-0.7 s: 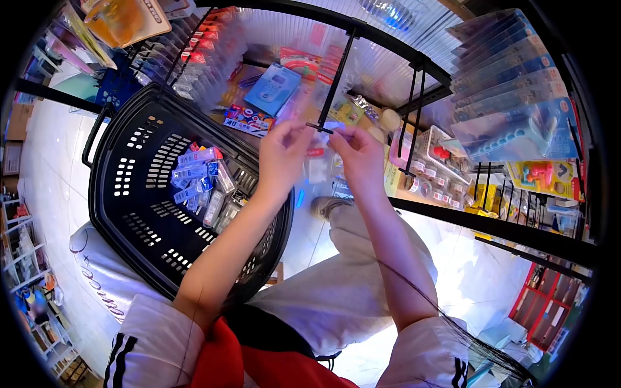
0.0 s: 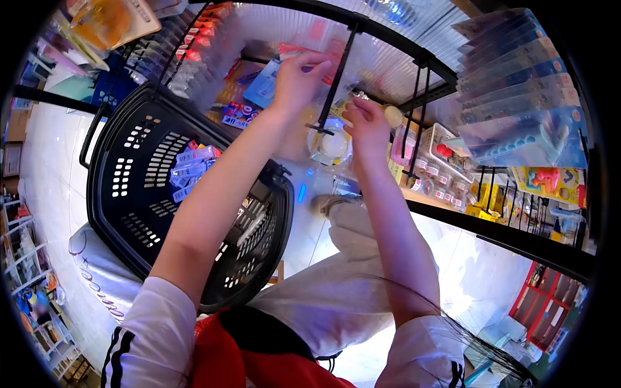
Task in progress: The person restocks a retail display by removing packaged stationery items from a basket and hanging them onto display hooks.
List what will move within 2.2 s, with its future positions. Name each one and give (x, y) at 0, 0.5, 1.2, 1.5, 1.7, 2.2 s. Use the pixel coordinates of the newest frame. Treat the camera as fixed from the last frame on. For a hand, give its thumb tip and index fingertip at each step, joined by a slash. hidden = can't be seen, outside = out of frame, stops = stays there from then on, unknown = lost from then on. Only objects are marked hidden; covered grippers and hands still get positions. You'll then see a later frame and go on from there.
clear plastic stationery packet: (228, 216) (228, 216) (228, 216) (228, 216) (226, 221) (199, 211)
left hand: (329, 66)/(326, 59) (141, 189)/(145, 174) (108, 165)/(110, 150) (111, 166)/(113, 152) (114, 167)/(116, 151) (120, 170)/(122, 153)
right hand: (352, 107)/(355, 101) (278, 184)/(281, 206) (199, 204)/(199, 197) (209, 174)/(217, 164) (236, 199)/(254, 189) (208, 205)/(218, 198)

